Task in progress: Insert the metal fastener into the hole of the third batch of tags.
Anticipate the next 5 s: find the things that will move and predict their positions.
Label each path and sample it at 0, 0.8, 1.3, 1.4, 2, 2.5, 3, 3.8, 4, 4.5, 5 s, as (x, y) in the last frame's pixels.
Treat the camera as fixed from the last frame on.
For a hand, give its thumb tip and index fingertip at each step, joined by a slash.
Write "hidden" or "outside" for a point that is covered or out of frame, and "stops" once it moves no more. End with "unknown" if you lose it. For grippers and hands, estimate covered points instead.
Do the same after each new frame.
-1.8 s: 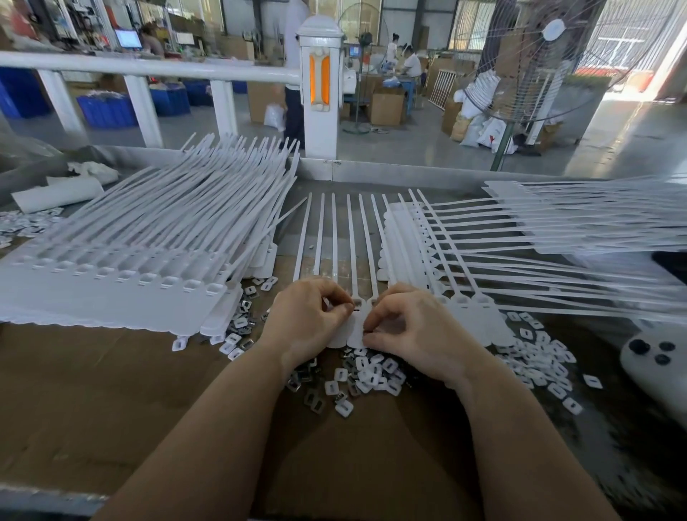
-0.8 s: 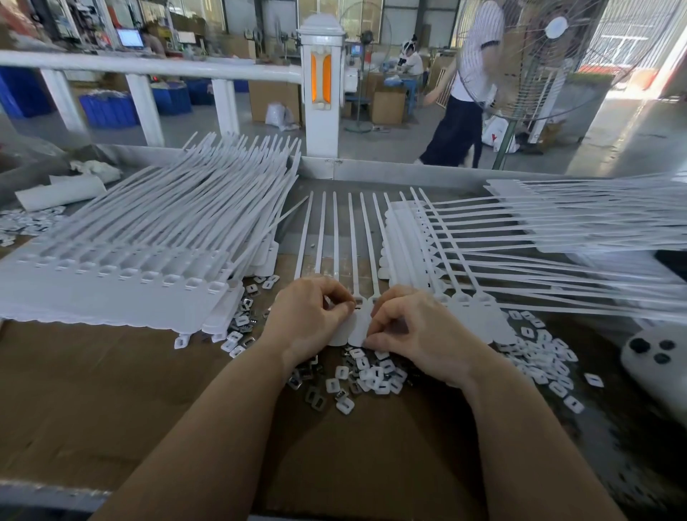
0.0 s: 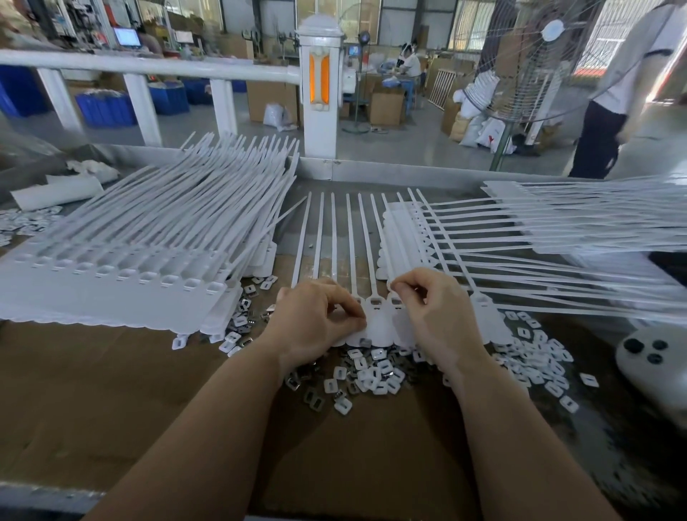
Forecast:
small metal fastener: hidden hidden hidden (391, 342) (392, 343) (392, 299) (411, 296) (423, 299) (419, 300) hidden hidden
left hand: (372, 320)/(370, 319) (412, 355)/(405, 347) (399, 335)/(403, 338) (396, 328)/(398, 332) (395, 342)/(400, 335) (394, 303)/(393, 298) (414, 285)/(413, 285) (427, 296)/(425, 294) (422, 292)/(420, 290) (421, 320)/(426, 319) (429, 372)/(417, 365)
right hand: (396, 279)/(388, 282) (407, 275)/(400, 277) (408, 277)/(398, 279) (408, 277)/(400, 279) (407, 276)/(398, 276) (448, 259)/(437, 256) (457, 262)/(445, 258) stops

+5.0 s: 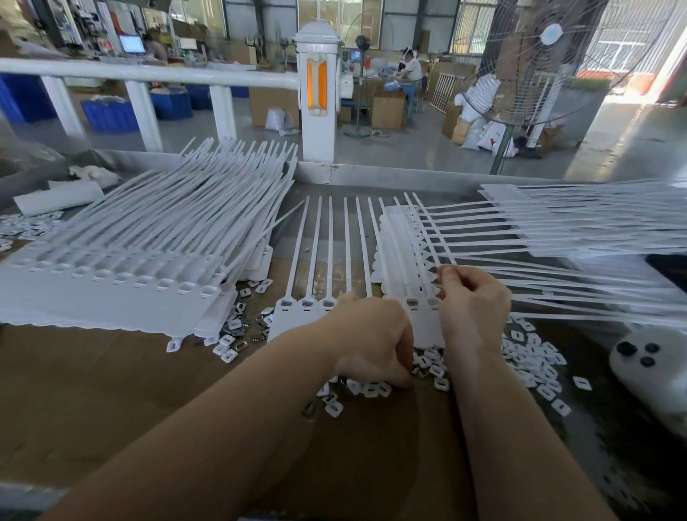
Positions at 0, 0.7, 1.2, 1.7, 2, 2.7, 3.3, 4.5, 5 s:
small metal fastener: hidden hidden hidden hidden (403, 379) (403, 379) (404, 377) (429, 301) (449, 297)
left hand: (421, 374)/(410, 367) (422, 284)/(422, 285) (431, 298)/(425, 294) (416, 303)/(416, 301) (414, 360)/(417, 354) (406, 350)/(408, 348) (412, 359)/(408, 350) (428, 291)/(431, 301) (451, 289)/(450, 296)
right hand: (450, 265)/(439, 263) (474, 279)/(468, 266) (464, 283)/(462, 268) (461, 287)/(459, 268) (460, 290)/(457, 270) (463, 292)/(457, 269) (462, 290)/(459, 269) (465, 289)/(461, 268) (469, 289)/(469, 270)

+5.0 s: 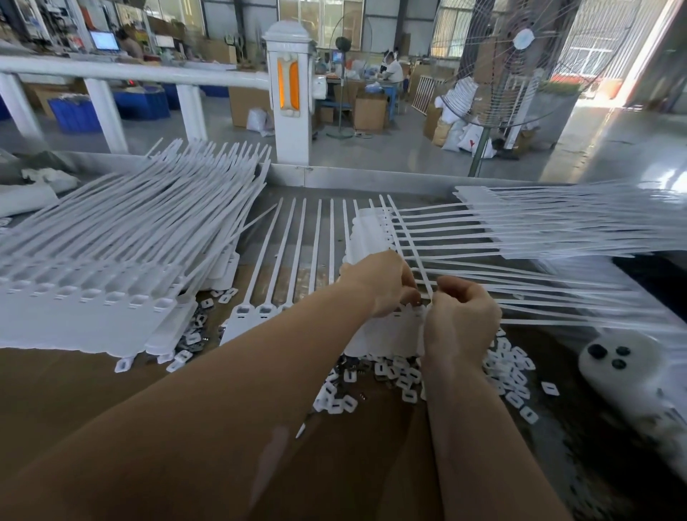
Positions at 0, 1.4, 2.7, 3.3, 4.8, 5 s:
left hand: (421, 294)/(420, 301) (299, 312)/(303, 310) (296, 311)/(302, 315) (260, 288)/(263, 287) (250, 295)/(257, 292) (253, 296)/(258, 293)
right hand: (440, 293)/(439, 274) (410, 282)/(399, 268) (353, 305)/(339, 302) (353, 307)/(339, 304) (369, 306)/(356, 303) (366, 306)/(355, 301)

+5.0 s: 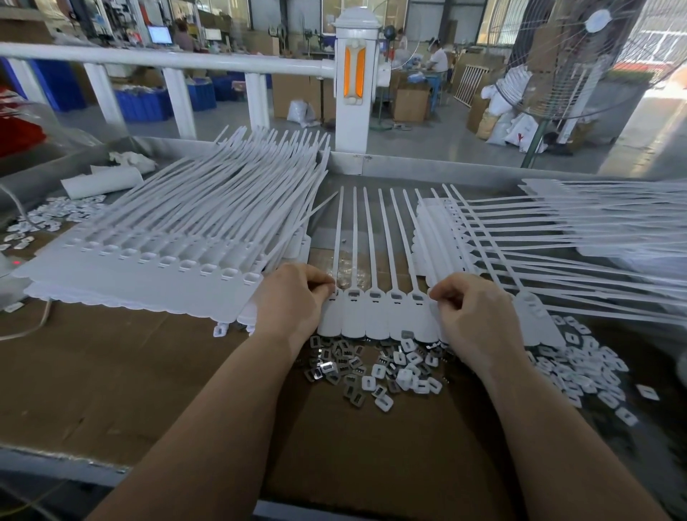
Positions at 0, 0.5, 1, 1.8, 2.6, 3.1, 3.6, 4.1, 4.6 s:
left hand: (329, 278)/(334, 276) (325, 283)/(333, 274) (324, 285)/(339, 284) (325, 283)/(334, 278) (329, 286)/(338, 284) (336, 285)/(341, 285) (395, 366)/(394, 359) (394, 358)/(392, 355) (414, 370)/(421, 360)

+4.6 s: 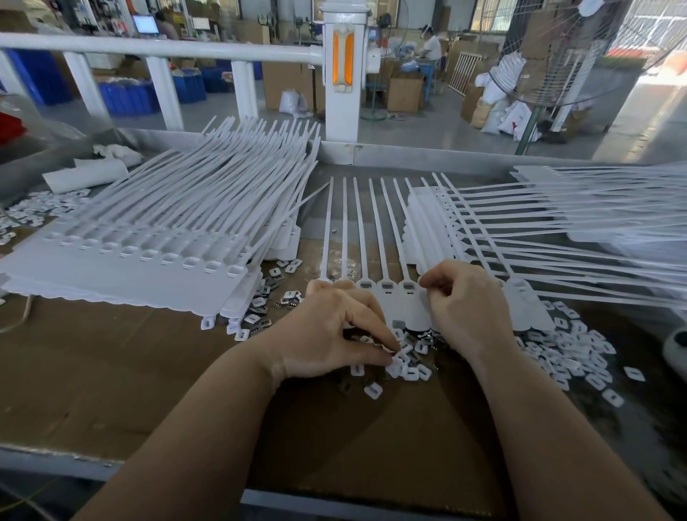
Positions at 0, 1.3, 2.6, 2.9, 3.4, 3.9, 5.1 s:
left hand: (402, 358)/(409, 347) (432, 380)/(426, 368) (348, 262)/(354, 257) (339, 269)/(345, 268) (345, 272)/(348, 270) (346, 280)/(351, 275) (387, 306)/(391, 304)

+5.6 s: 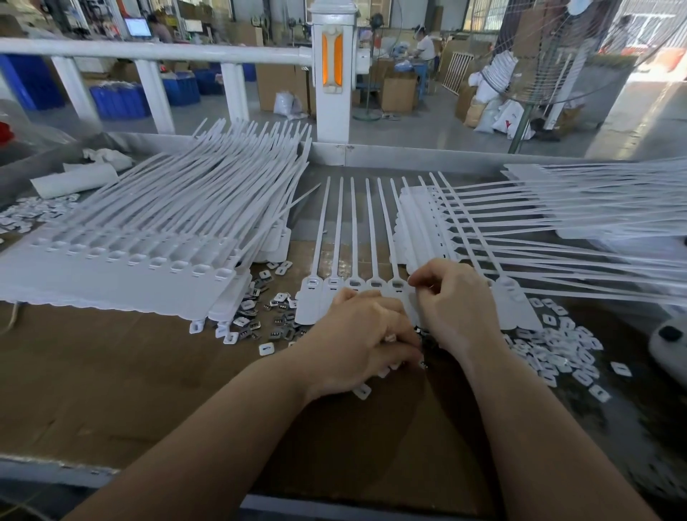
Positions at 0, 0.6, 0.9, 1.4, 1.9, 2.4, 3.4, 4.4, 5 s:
small white slotted fastener: (421, 363) (358, 276) (357, 280) (356, 283) stops
left hand: (424, 347)/(424, 348) (357, 270)/(360, 271) (356, 272)/(358, 274) (352, 271)/(363, 270) (330, 288)/(357, 269) (308, 284)/(352, 261) (377, 298)/(383, 290) (360, 321)/(358, 315) (359, 338)/(366, 331)

